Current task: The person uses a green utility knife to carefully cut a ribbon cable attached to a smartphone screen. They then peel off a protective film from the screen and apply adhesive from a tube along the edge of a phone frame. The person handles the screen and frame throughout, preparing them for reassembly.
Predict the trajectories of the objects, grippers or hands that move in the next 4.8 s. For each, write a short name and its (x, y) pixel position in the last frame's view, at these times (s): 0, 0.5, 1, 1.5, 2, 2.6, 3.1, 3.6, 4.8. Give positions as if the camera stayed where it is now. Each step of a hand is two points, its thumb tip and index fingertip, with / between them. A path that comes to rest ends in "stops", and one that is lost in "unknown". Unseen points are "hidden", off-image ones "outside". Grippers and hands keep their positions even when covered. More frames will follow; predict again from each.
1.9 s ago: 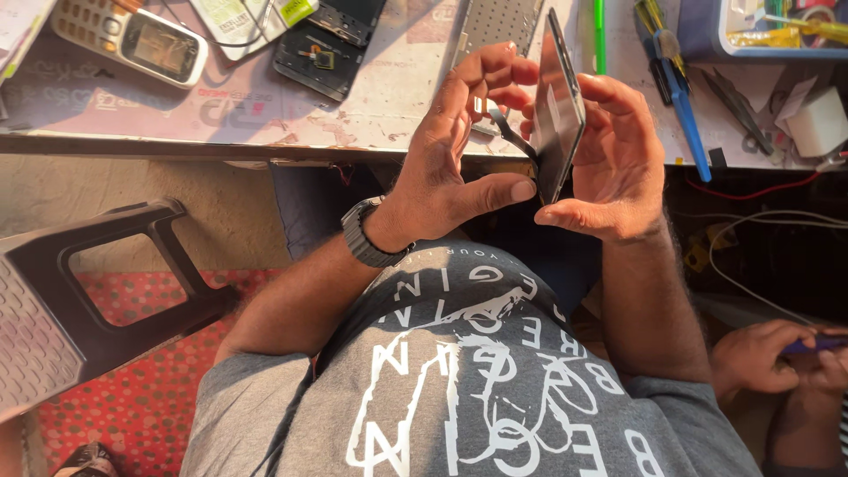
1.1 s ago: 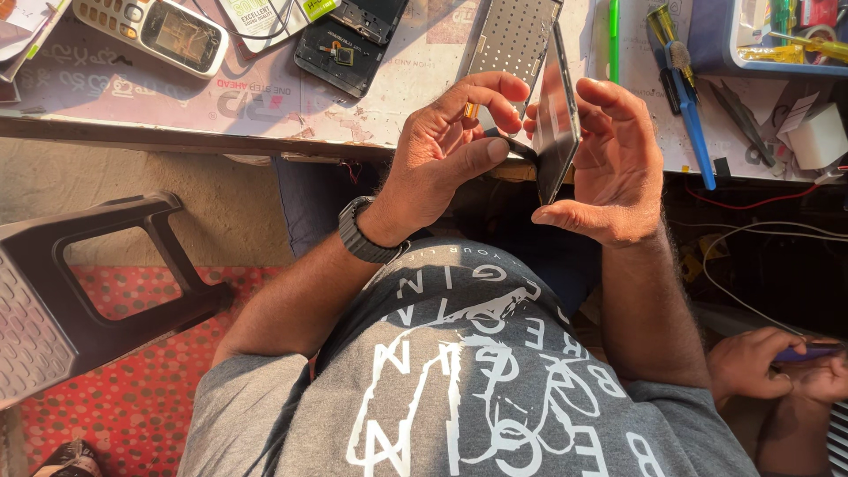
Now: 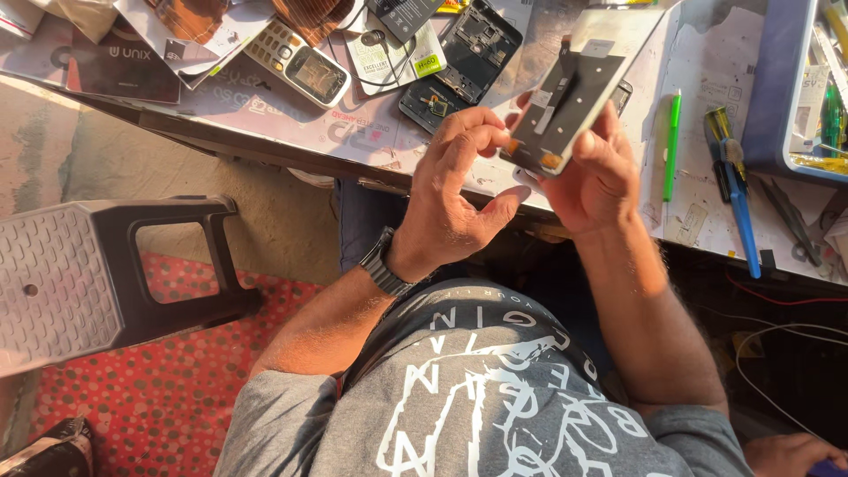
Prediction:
smartphone screen with ribbon cable: (580, 90) (544, 87) (518, 87) (510, 114) (483, 124) (511, 145) (504, 121) (460, 100) (455, 95)
left hand: (519, 190)/(501, 136) (497, 155)/(467, 92) (486, 149)/(462, 100) (435, 177)/(453, 122) (458, 199)/(451, 158) (431, 201)/(381, 135) (459, 211)/(408, 117) (429, 170)/(375, 108) (454, 184)/(406, 111)
right hand: (582, 143)/(558, 90) (517, 159)/(529, 76) (481, 174)/(528, 77) (504, 193)/(509, 102) (492, 191)/(495, 113) (485, 231)/(499, 107) (469, 212)/(492, 63) (505, 188)/(511, 78) (739, 264)/(731, 175)

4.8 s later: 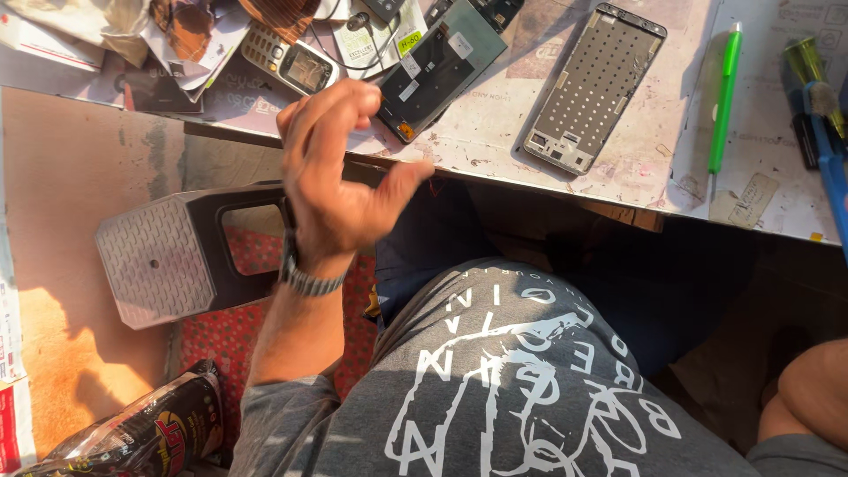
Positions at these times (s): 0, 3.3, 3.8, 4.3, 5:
left hand: (439, 169)/(378, 99) (495, 104)/(467, 131) (500, 113)/(470, 138) (542, 96)/(502, 126) (728, 95)/(741, 104)
right hand: (775, 259)/(774, 140) outside outside (827, 46)/outside outside

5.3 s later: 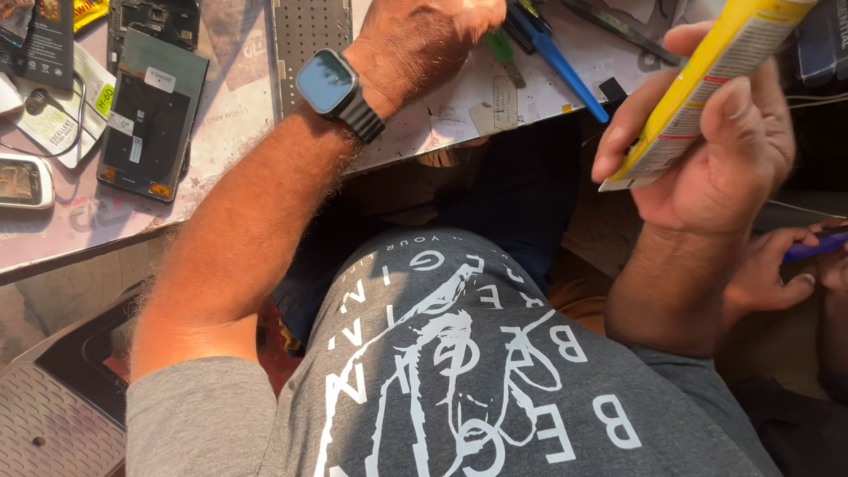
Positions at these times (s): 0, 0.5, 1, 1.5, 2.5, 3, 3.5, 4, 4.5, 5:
yellow and white adhesive tube: (702, 86) (470, 102) (469, 116) (513, 128) (550, 140) (536, 49) (487, 62) (485, 56) (492, 44) (489, 35)
small white tube cap: hidden (397, 21) (411, 66) (461, 51) hidden hidden hidden hidden hidden hidden
left hand: (482, 5)/(488, 9) (441, 76)/(461, 36) (417, 45)/(390, 77) (491, 58)/(470, 76) (502, 150)/(509, 99) (476, 151)/(449, 65) (466, 123)/(448, 89) (467, 109)/(452, 105) (348, 79)/(263, 28) (339, 60)/(307, 48)
right hand: (733, 91)/(671, 45) (507, 124)/(470, 116) (479, 158)/(477, 121) (513, 164)/(513, 133) (554, 159)/(560, 128) (547, 50)/(515, 38) (511, 25)/(481, 39) (513, 16)/(481, 36) (513, 14)/(492, 18) (522, 6)/(493, 11)

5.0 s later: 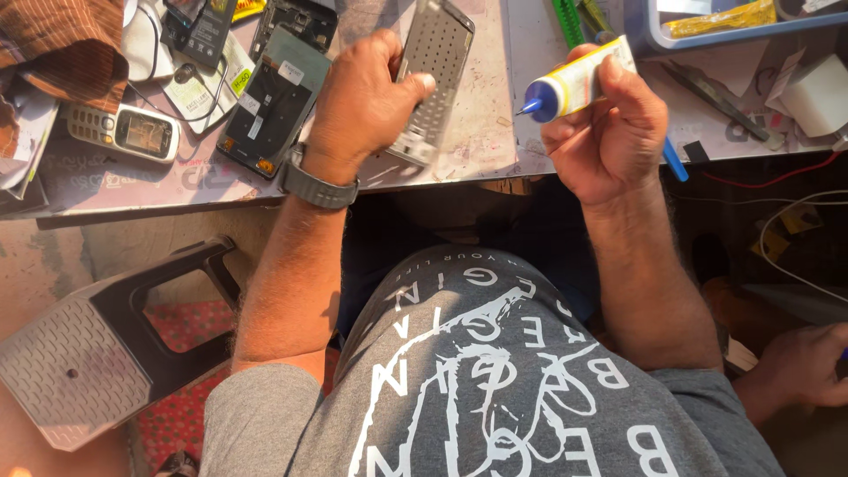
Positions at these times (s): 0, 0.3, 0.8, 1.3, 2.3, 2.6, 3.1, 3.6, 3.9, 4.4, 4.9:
perforated metal phone frame: (432, 80) (423, 83) (433, 110) (420, 98) (429, 100) (430, 103) (433, 105) (437, 108) (436, 110) (436, 108) (428, 103)
yellow and white adhesive tube: (580, 82) (607, 85) (605, 131) (570, 132) (568, 140) (566, 141) (565, 145) (571, 149) (569, 153) (570, 149) (555, 146)
left hand: (433, 81)/(406, 66) (411, 65)/(435, 54) (447, 98)/(503, 73) (412, 62)/(489, 86) (397, 52)/(504, 88) (405, 53)/(503, 94) (406, 60)/(510, 86) (412, 60)/(513, 82) (415, 66)/(516, 81) (409, 56)/(518, 78) (412, 84)/(468, 60)
right hand: (618, 62)/(590, 62) (651, 59)/(615, 65) (631, 122)/(608, 119) (584, 121)/(576, 108) (565, 131)/(576, 111) (560, 130)/(574, 114) (564, 136)/(572, 120) (564, 140)/(578, 122) (564, 144)/(578, 125) (563, 139)/(578, 121) (532, 133)/(551, 93)

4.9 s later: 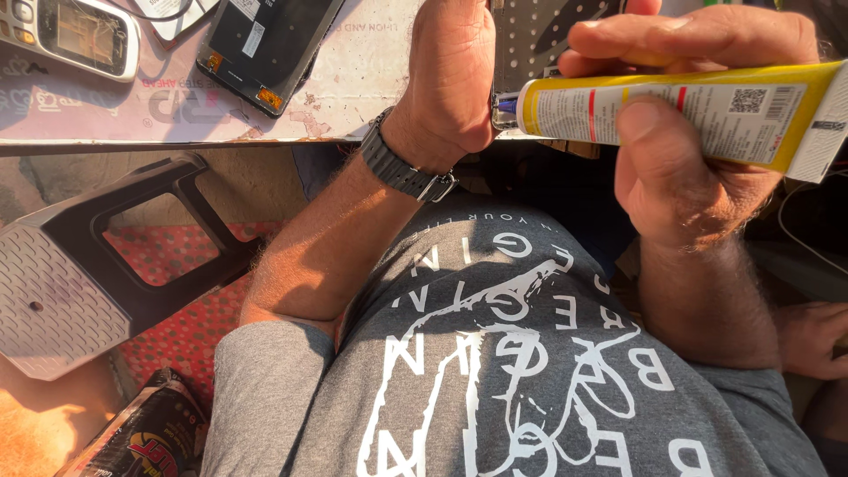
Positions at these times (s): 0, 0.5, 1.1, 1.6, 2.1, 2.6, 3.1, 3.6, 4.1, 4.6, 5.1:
perforated metal phone frame: (541, 40) (544, 37) (540, 34) (538, 38) (538, 27) (543, 22) (541, 20) (543, 10) (551, 2) stops
yellow and white adhesive tube: (676, 113) (684, 78) (688, 75) (697, 93) (703, 95) (709, 94) (705, 96) (708, 86) (711, 83) (712, 88) (715, 90)
left hand: outside outside/(547, 8) (536, 20)/outside (513, 28)/outside (512, 37)/outside (502, 37)/outside (506, 20)/outside (501, 33)/outside (514, 22)/outside (511, 3)/outside (510, 13)/outside
right hand: (643, 89)/(696, 36) (707, 45)/(713, 18) (796, 29)/(707, 49) (833, 50)/(714, 65) (814, 53)/(703, 64) (806, 57)/(707, 61) (794, 52)/(708, 54) (796, 48)/(703, 55) (792, 46)/(709, 61) (792, 49)/(716, 53) (798, 46)/(717, 60)

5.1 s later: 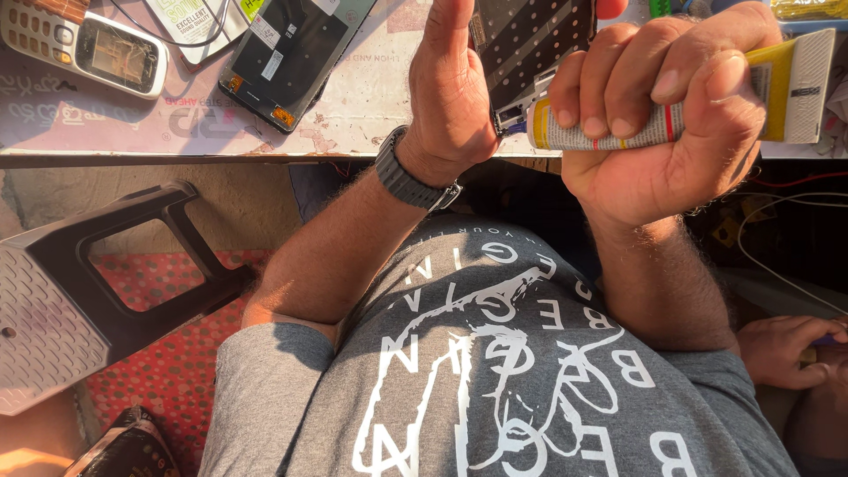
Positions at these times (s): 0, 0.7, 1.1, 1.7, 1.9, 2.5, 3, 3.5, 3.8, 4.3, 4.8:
yellow and white adhesive tube: (668, 111) (680, 106) (684, 104) (708, 96) (704, 100) (676, 108) (682, 111) (688, 107) (693, 103) (701, 104) (721, 99)
left hand: (493, 54)/outside (484, 51)/outside (481, 48)/outside (484, 49)/outside (496, 66)/outside (501, 47)/outside (509, 68)/outside (497, 75)/outside (479, 43)/outside (454, 3)/outside outside
right hand: (728, 76)/(668, 88) (746, 73)/(675, 90) (749, 70)/(676, 92) (800, 59)/(712, 67) (795, 61)/(702, 78) (744, 77)/(667, 94) (746, 80)/(673, 96) (756, 73)/(681, 85) (765, 72)/(695, 74) (775, 69)/(697, 80) (822, 50)/(733, 76)

